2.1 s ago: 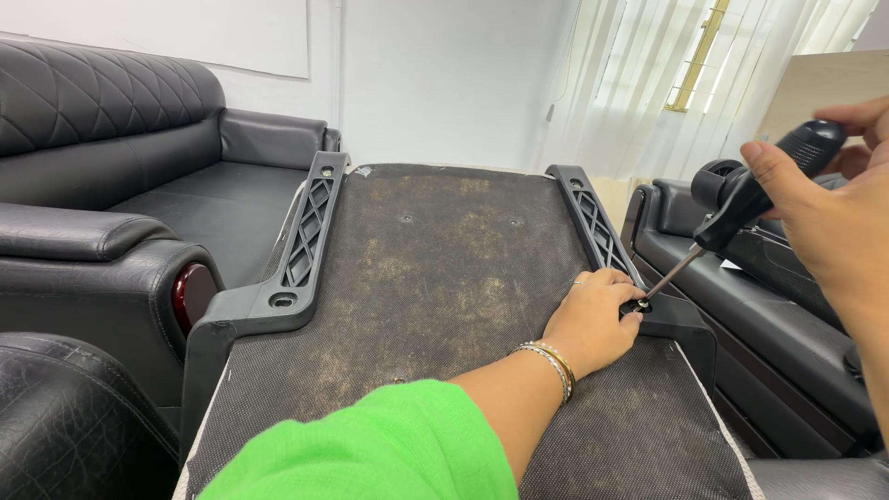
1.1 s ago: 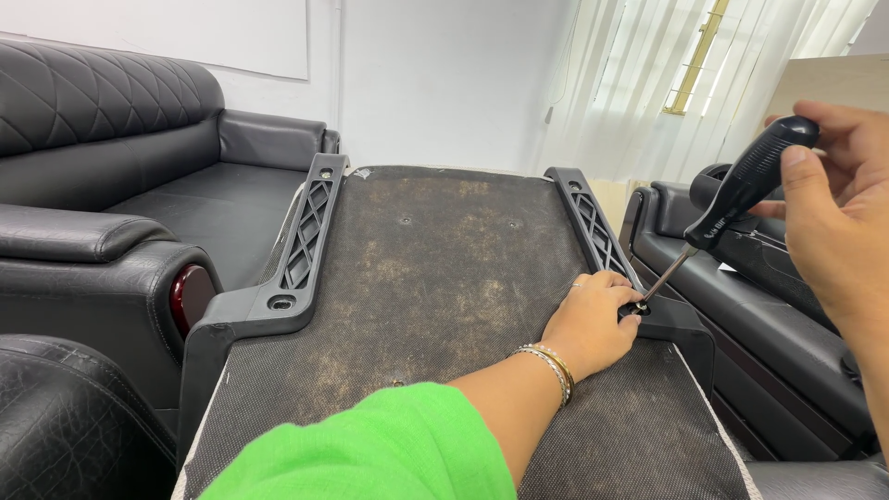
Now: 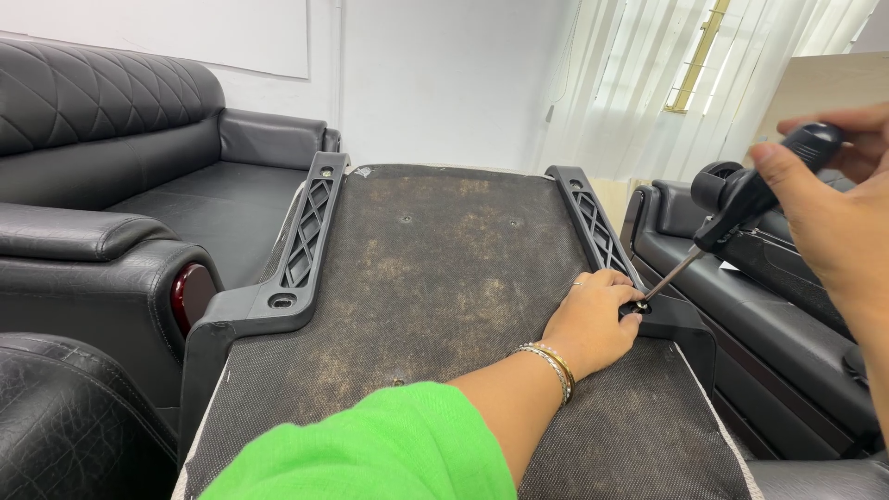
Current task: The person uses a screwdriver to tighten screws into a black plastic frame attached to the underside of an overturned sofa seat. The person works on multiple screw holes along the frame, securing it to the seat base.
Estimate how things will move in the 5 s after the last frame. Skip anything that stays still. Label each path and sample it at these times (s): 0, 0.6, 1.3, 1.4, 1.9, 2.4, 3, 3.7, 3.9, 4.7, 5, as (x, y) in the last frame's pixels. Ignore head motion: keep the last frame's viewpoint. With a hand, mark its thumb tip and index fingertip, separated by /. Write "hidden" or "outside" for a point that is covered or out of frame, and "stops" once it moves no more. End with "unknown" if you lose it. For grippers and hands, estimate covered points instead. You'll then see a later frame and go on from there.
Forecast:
right hand: (763, 144)/(813, 113) (800, 165)/(770, 106) (776, 155)/(821, 120) (770, 159)/(833, 131) (780, 151)/(793, 105) (761, 155)/(779, 107) (763, 151)/(792, 114) (783, 155)/(785, 115) (782, 156)/(800, 115) (763, 161)/(813, 133) (788, 163)/(789, 124)

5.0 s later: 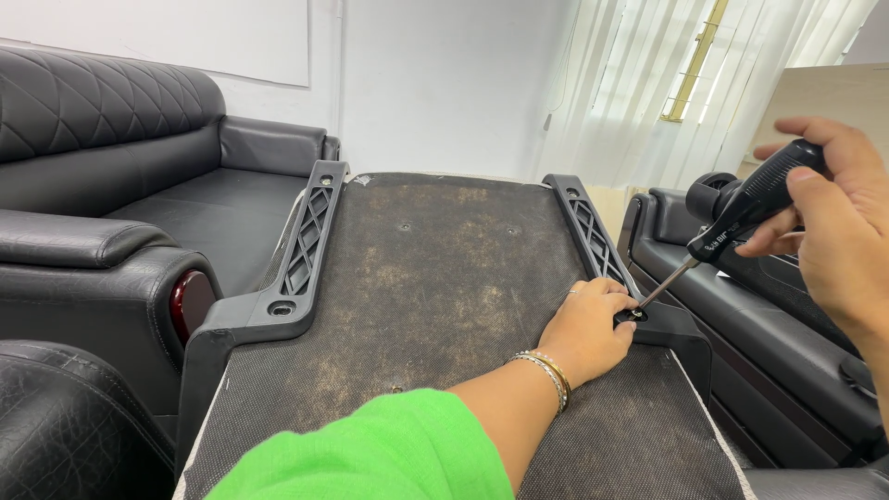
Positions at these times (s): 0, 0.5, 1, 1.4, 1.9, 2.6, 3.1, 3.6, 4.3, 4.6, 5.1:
black-handled screwdriver: (731, 221) (713, 216) (692, 226) (701, 226) (716, 229) (732, 235) (726, 236) (724, 237) (711, 232) (721, 237) (723, 236)
right hand: (787, 170)/(788, 132) (758, 164)/(758, 126) (702, 198)/(722, 145) (731, 188)/(756, 139) (752, 183)/(770, 142) (794, 182)/(790, 138) (786, 178)/(768, 153) (758, 181)/(749, 160) (764, 175)/(776, 144) (765, 179)/(757, 158) (743, 188)/(765, 162)

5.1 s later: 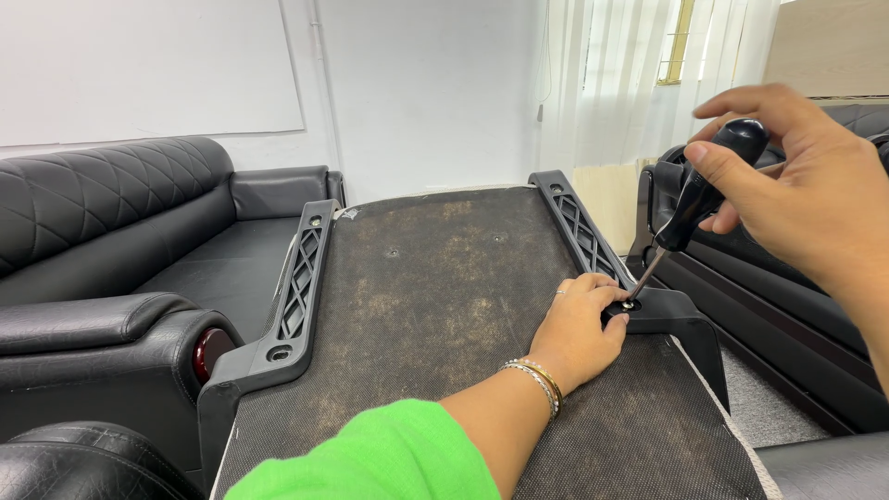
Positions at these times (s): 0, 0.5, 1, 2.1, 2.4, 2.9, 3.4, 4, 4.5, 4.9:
right hand: (698, 156)/(717, 125) (688, 162)/(732, 120) (711, 156)/(706, 117) (720, 159)/(708, 118) (707, 162)/(750, 127) (719, 160)/(715, 115) (726, 159)/(708, 124) (716, 149)/(722, 121) (710, 159)/(721, 132) (687, 176)/(716, 142)

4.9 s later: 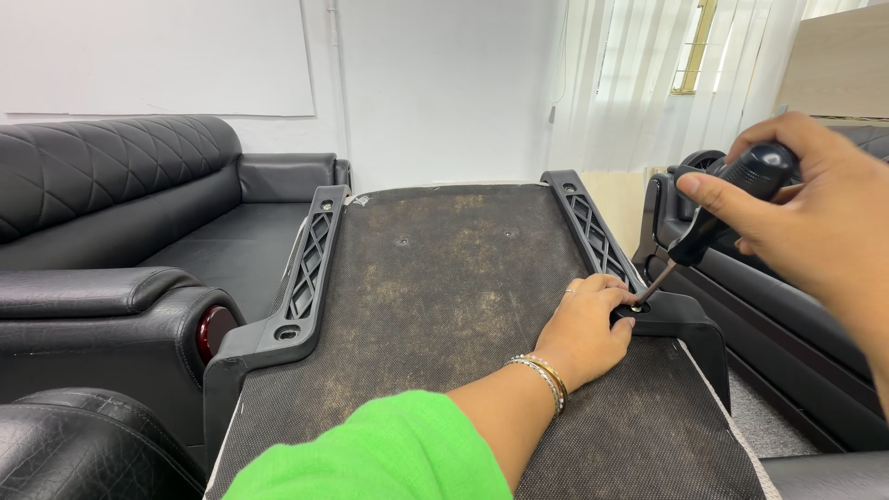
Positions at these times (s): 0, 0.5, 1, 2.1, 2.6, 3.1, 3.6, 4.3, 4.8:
right hand: (707, 184)/(738, 152) (734, 164)/(735, 122) (745, 158)/(735, 116) (747, 157)/(723, 140) (735, 152)/(740, 114) (747, 157)/(732, 133) (730, 160)/(726, 147) (745, 158)/(736, 131) (736, 163)/(743, 143)

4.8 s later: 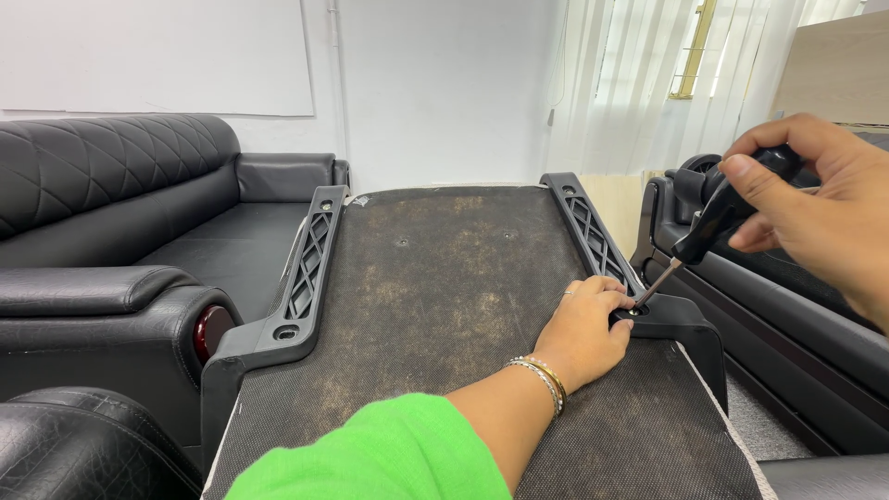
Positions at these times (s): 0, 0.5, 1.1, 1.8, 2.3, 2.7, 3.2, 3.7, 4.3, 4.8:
right hand: (736, 166)/(742, 147) (730, 162)/(774, 141) (742, 172)/(751, 135) (749, 168)/(739, 128) (735, 172)/(734, 136) (730, 173)/(745, 135) (736, 173)/(768, 143) (729, 177)/(762, 139) (733, 175)/(723, 135) (717, 178)/(724, 137)

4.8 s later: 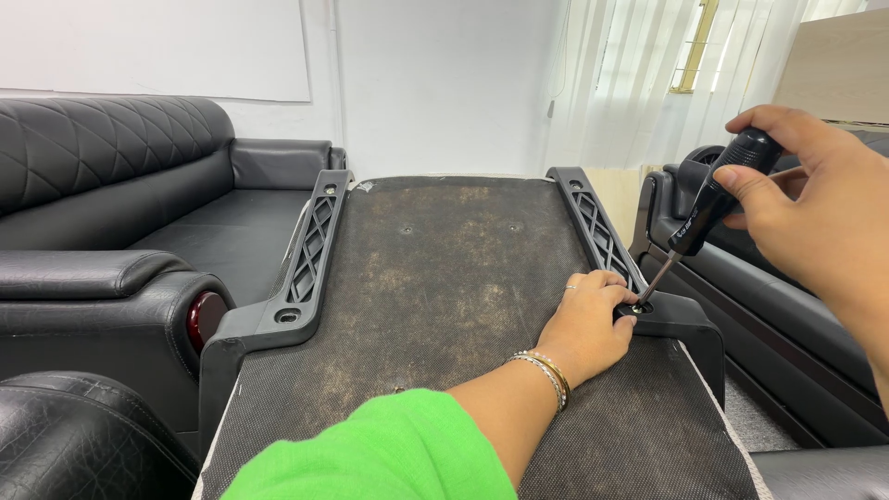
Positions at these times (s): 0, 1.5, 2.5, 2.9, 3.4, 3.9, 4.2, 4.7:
black-handled screwdriver: (706, 212) (709, 214) (714, 212) (707, 214) (707, 216) (678, 302) (635, 351) (639, 378)
left hand: (631, 323)/(633, 303) (629, 325)/(633, 308) (631, 326)/(634, 307) (636, 322)/(636, 299) (649, 314)/(641, 298) (583, 308)/(571, 292) (564, 316)/(512, 252) (616, 315)/(621, 331)
right hand: (727, 174)/(736, 132) (737, 176)/(747, 127) (726, 176)/(767, 131) (712, 182)/(751, 138) (739, 178)/(766, 123) (761, 302)/(780, 298) (686, 386)/(691, 354) (666, 432)/(661, 386)

